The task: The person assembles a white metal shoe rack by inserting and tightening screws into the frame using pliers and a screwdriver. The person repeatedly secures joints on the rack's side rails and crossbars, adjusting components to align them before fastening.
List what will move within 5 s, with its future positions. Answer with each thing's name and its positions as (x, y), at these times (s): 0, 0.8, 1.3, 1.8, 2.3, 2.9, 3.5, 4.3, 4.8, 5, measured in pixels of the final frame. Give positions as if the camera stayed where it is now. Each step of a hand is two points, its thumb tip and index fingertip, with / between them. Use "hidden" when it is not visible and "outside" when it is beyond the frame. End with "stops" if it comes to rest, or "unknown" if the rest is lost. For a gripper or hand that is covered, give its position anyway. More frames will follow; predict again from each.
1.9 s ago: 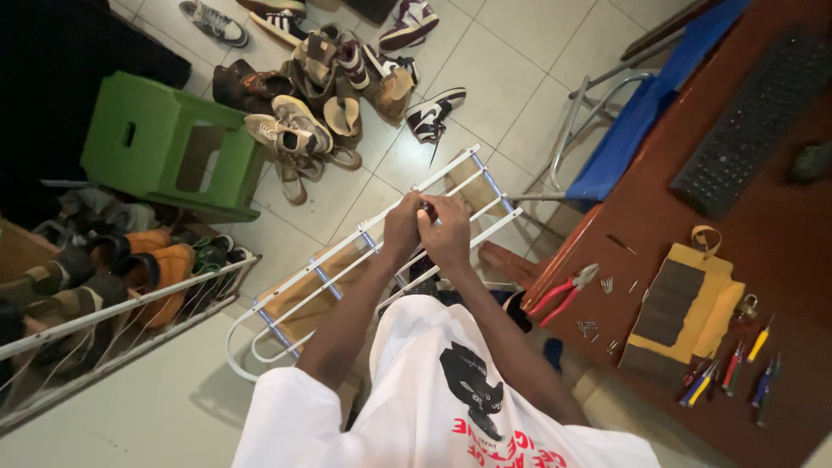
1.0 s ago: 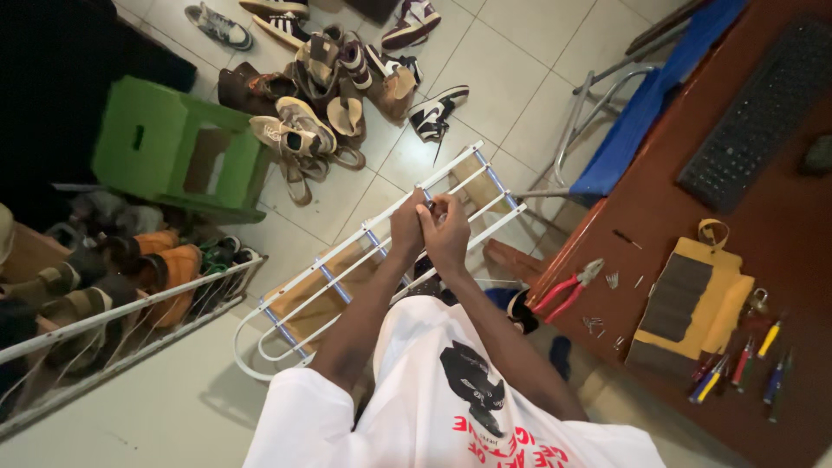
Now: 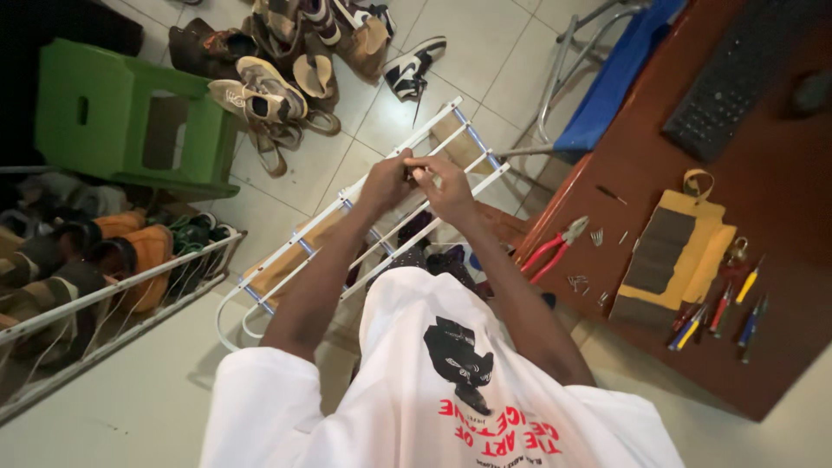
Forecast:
kitchen knife with black and white handle: (411, 169) (416, 165) (418, 160) (419, 161) (419, 148) (420, 150) (424, 156) (432, 158) (694, 271) (714, 300)
left hand: (423, 176)/(413, 162) (418, 175)/(419, 161) (422, 175)/(421, 151) (422, 173)/(421, 159) (421, 159)/(418, 140) (430, 156)/(428, 141) (429, 168)/(432, 149) (436, 175)/(435, 159) (615, 235)/(622, 220) (649, 214)/(659, 201)
right hand: (415, 172)/(411, 160) (416, 171)/(406, 160) (415, 167)/(416, 156) (418, 163)/(414, 153) (421, 151)/(413, 134) (418, 148)/(413, 124) (421, 153)/(418, 143) (428, 167)/(433, 153) (671, 281)/(671, 279) (685, 319)/(719, 315)

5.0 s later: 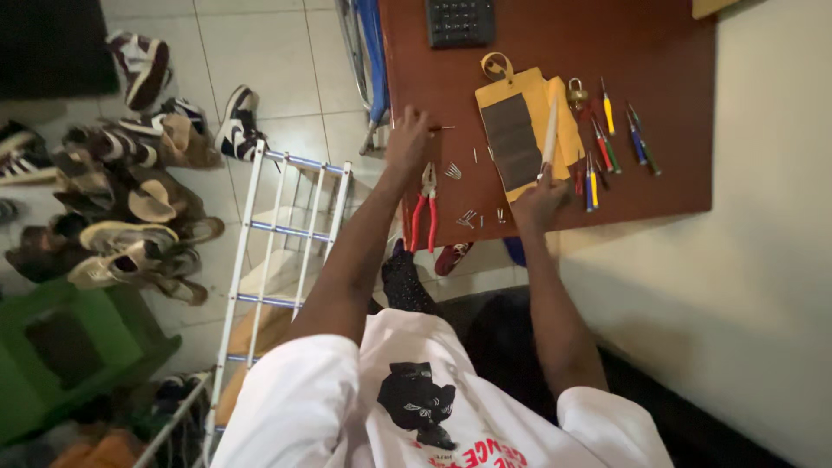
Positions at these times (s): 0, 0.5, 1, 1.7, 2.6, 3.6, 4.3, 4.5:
kitchen knife with black and white handle: (547, 153) (524, 173) stops
small dark-handled screwdriver: (439, 129) (394, 147) (269, 262) hidden hidden hidden hidden hidden
left hand: (430, 135)/(427, 120) (381, 177)/(376, 172) (250, 258)/(246, 263) (246, 258)/(244, 264) (245, 257)/(244, 261) (260, 258)/(256, 259) (266, 267)/(262, 270) (260, 262)/(254, 263)
right hand: (533, 185)/(550, 164) (475, 195)/(479, 183) (253, 255)/(246, 263) (254, 257)/(247, 265) (256, 255)/(248, 263) (246, 249)/(236, 261) (251, 256)/(244, 263) (252, 252)/(247, 262)

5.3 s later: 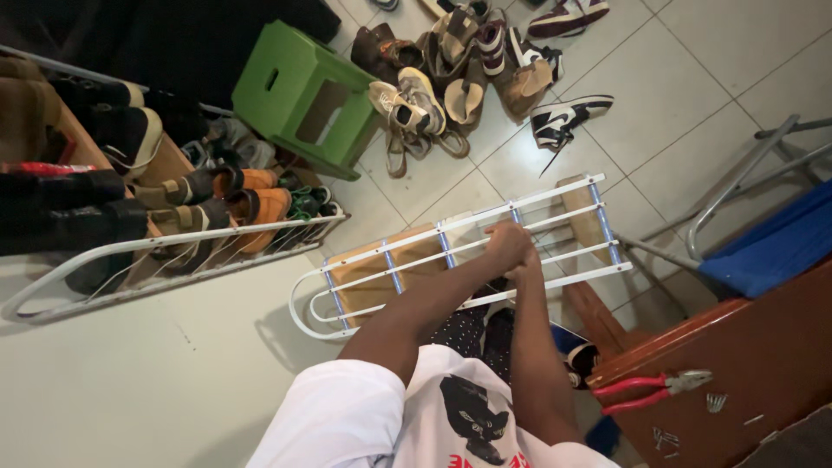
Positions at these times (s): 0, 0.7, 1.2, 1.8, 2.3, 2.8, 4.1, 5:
white metal shoe rack: (458, 257) (458, 257) (458, 257) (458, 257) (458, 257) (478, 245) (475, 251) (479, 257)
small dark-handled screwdriver: hidden hidden hidden hidden (503, 252) (543, 319) (549, 340) (535, 327)
left hand: (519, 252)/(515, 237) (518, 252)/(509, 246) (521, 230)/(513, 227) (532, 229)/(524, 235) (499, 251)/(493, 260) (540, 317)/(522, 328) (540, 338)/(525, 353) (529, 328)/(517, 342)
right hand: (519, 225)/(504, 226) (518, 221)/(503, 224) (535, 230)/(540, 222) (534, 222)/(532, 222) (566, 270)/(569, 266) outside (720, 450)/(724, 450) (718, 445)/(721, 443)

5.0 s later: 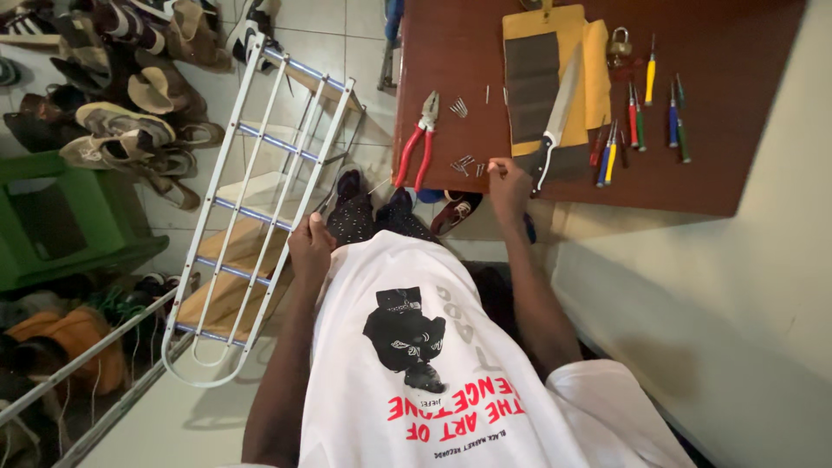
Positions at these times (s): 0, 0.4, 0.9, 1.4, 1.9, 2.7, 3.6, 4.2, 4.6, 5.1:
white metal shoe rack: (264, 211) (244, 219) (256, 231) (289, 205) stops
kitchen knife with black and white handle: (556, 121) (556, 121) (556, 121) (556, 121) (598, 122) (432, 71) (271, 180) (270, 180) (268, 179) (262, 166)
small dark-handled screwdriver: (321, 208) (294, 222) (271, 238) (357, 168) (450, 90) hidden (423, 75) stops
left hand: (316, 213)/(326, 231) (299, 222)/(315, 241) (277, 245)/(285, 243) (265, 269)/(272, 270) (448, 108)/(441, 102) (378, 108)/(389, 112) (288, 216)/(271, 206) (281, 208)/(262, 197) (281, 206)/(264, 201) (264, 188)/(253, 178)
right hand: (492, 163)/(494, 161) (487, 169)/(486, 167) (447, 160)/(443, 156) (450, 181)/(446, 179) (583, 160)/(603, 161) (446, 129)/(430, 135) (290, 179)/(288, 185) (286, 175)/(281, 182) (285, 176)/(282, 182) (284, 166)/(269, 175)

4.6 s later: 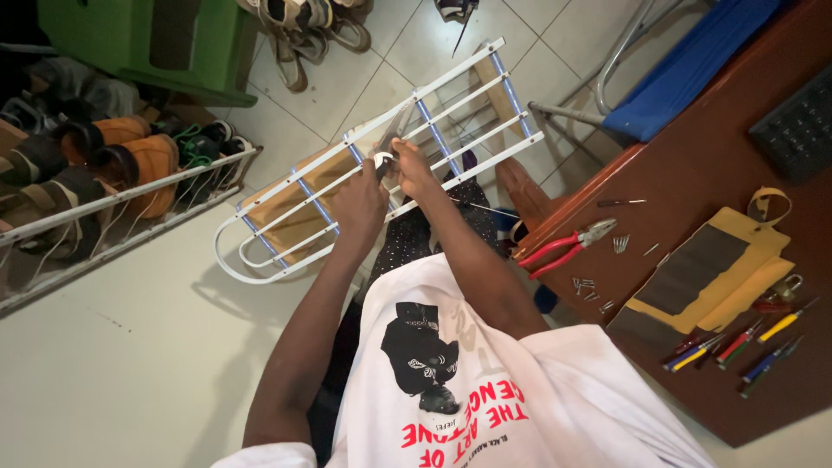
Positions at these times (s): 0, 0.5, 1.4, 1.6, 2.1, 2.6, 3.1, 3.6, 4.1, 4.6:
kitchen knife with black and white handle: (386, 149) (392, 137) (398, 109) (403, 105) (399, 108) (401, 105) (407, 104) (400, 102) (401, 108) (393, 111)
left hand: (381, 185)/(370, 170) (382, 166)/(380, 151) (379, 112)/(362, 116) (374, 127)/(365, 107) (371, 113)/(353, 125) (380, 108)/(361, 110) (374, 122)/(365, 113) (377, 129)/(369, 110) (381, 123)/(362, 107) (379, 125)/(356, 113)
right hand: (395, 139)/(388, 141) (401, 128)/(382, 128) (392, 116)/(365, 119) (387, 111)/(370, 117) (384, 110)/(370, 119) (390, 109)/(368, 109) (389, 107)/(367, 108) (385, 99)/(376, 118) (382, 96)/(371, 110) (379, 101)/(374, 118)

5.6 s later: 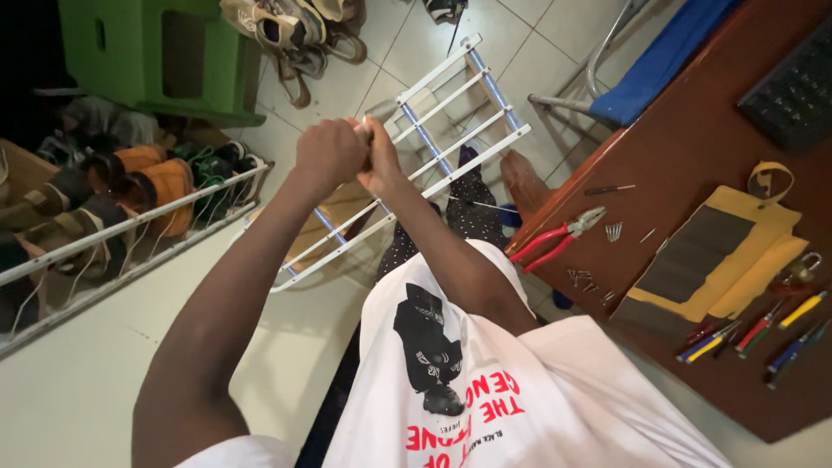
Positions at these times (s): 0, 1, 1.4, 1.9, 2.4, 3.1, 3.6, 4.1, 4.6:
kitchen knife with black and white handle: (367, 126) (375, 117) (375, 117) (376, 117) (376, 116) (375, 141) (599, 206) (751, 276) (742, 287)
small dark-handled screwdriver: (608, 189) (608, 189) (608, 189) (608, 189) (608, 189) (608, 189) (608, 189) (608, 189) (626, 191)
left hand: (364, 134)/(348, 134) (365, 130)/(348, 134) (364, 118)/(344, 120) (365, 131)/(348, 136) (369, 122)/(347, 134) (385, 160)/(356, 169) (530, 158)/(518, 152) (618, 211)/(619, 188) (625, 199)/(628, 181)
right hand: (372, 118)/(347, 124) (370, 119)/(358, 132) (373, 112)/(360, 124) (374, 113)/(364, 132) (382, 110)/(364, 126) (383, 126)/(363, 137) (580, 239)/(575, 233) (711, 299)/(744, 294) (673, 271)/(705, 259)

